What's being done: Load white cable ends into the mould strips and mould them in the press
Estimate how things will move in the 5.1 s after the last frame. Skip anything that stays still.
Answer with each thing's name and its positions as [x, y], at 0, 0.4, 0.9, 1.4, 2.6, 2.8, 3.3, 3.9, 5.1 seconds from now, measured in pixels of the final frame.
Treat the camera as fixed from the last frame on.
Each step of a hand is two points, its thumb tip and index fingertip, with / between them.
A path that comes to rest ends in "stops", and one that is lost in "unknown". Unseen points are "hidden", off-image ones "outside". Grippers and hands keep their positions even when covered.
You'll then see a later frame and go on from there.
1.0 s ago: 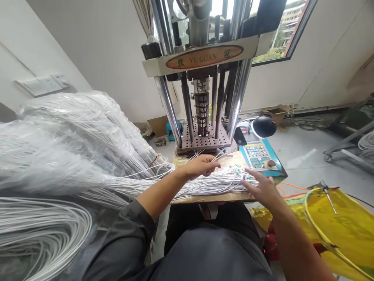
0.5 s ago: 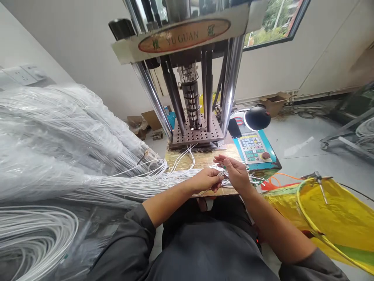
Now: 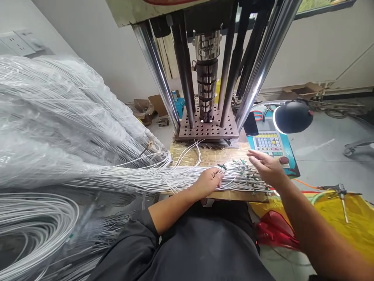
metal mould strip: [217, 146] [221, 147] [212, 153] [214, 162] [217, 168] stops
small bunch of white cables: [217, 173] [210, 169] [204, 174] [213, 180] [214, 181] [214, 181] [214, 177] [204, 174] [206, 176]
left hand: [224, 175]/[222, 181] [216, 169]/[214, 178] [213, 176]/[211, 178] [217, 181]/[213, 188] [218, 182]/[215, 187] [218, 183]/[216, 186] [216, 179]/[217, 180] [214, 167]/[211, 173] [215, 175]/[209, 177]
right hand: [248, 158]/[244, 151] [228, 152]/[230, 151] [224, 160]/[227, 165] [228, 176]/[225, 167] [224, 181]/[224, 171] [224, 180]/[224, 171] stops

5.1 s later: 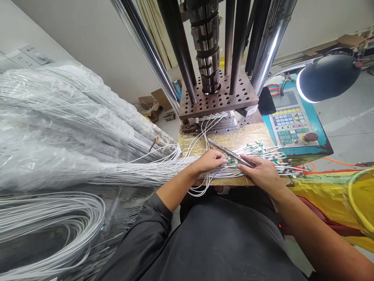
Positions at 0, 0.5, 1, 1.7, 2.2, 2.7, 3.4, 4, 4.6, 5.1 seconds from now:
metal mould strip: [231, 154] [232, 154] [232, 154] [232, 153] [232, 152] [232, 153] [232, 153] [233, 153] [235, 152] [239, 153]
small bunch of white cables: [219, 164] [218, 164] [218, 164] [218, 163] [218, 164] [211, 164] [214, 165] [214, 164] [214, 163] [218, 161]
left hand: [229, 162]/[222, 165] [231, 163]/[222, 165] [230, 163]/[223, 166] [227, 160]/[222, 164] [227, 159]/[225, 163] [220, 154]/[218, 160] [223, 159]/[218, 164] [223, 156]/[220, 162] [216, 150]/[215, 154] [223, 154]/[221, 157]
right hand: [239, 164]/[239, 156] [239, 164]/[239, 157] [239, 164]/[239, 157] [239, 165]/[240, 156] [238, 164]/[240, 155] [238, 164]/[240, 156] [239, 165]/[240, 157] [239, 165]/[240, 157] [241, 165]/[243, 156] [246, 167]/[249, 157]

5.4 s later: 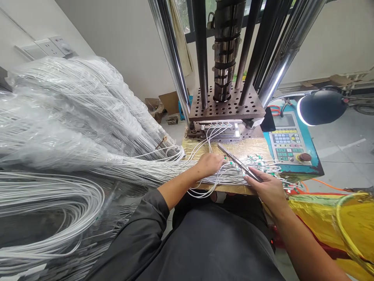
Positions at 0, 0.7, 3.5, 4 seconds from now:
metal mould strip: [239, 162] [246, 161] [251, 166] [251, 166]
metal mould strip: [219, 126] [219, 126] [220, 125] [237, 142]
left hand: [224, 161]/[221, 162] [232, 158]/[228, 160] [210, 138]/[208, 140] [197, 126]/[195, 123]
right hand: [245, 175]/[248, 167] [251, 173]/[254, 166] [242, 126]/[242, 127] [247, 141]/[248, 141]

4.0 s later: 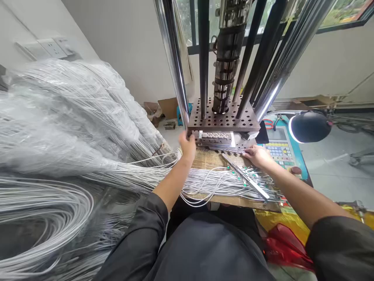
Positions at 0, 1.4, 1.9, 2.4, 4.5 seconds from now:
small bunch of white cables: [219, 182] [211, 149] [211, 148] [210, 151] [208, 147]
left hand: [195, 135]/[194, 132] [211, 135]/[208, 129] [209, 134]/[208, 130] [215, 140]/[215, 138] [206, 137]/[208, 138]

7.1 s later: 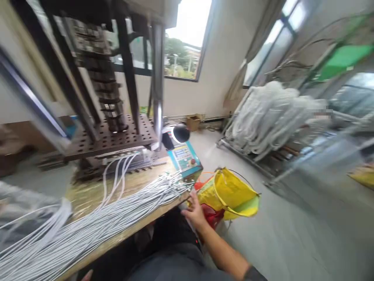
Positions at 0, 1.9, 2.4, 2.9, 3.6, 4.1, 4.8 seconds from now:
right hand: [178, 209]/[185, 189] [174, 212]/[187, 190] [174, 212]/[187, 191] [177, 208]/[185, 190] [176, 189]/[174, 182] [168, 188]/[165, 179] [170, 188]/[167, 178]

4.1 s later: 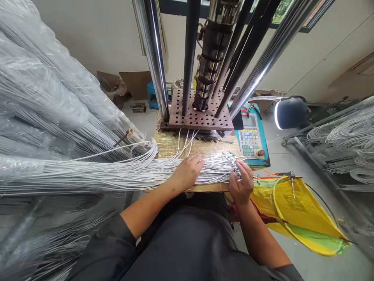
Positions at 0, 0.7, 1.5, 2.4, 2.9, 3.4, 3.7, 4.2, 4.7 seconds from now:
small bunch of white cables: hidden hidden [221, 158] [235, 160] [230, 161] [230, 151] [234, 155] [229, 151] [236, 158]
left hand: [200, 168]/[204, 164] [197, 167]/[198, 168] [215, 164]/[214, 165] [235, 161]/[226, 163] [231, 159]/[222, 162] [233, 158]/[224, 160] [240, 163]/[228, 161] [234, 161]/[222, 160] [238, 174]/[228, 168]
right hand: [234, 173]/[236, 162] [236, 173]/[238, 162] [239, 176]/[244, 166] [246, 181]/[268, 174] [254, 183]/[275, 175] [231, 181]/[229, 172] [226, 171]/[224, 163] [225, 158]/[230, 142] [238, 162]/[252, 140]

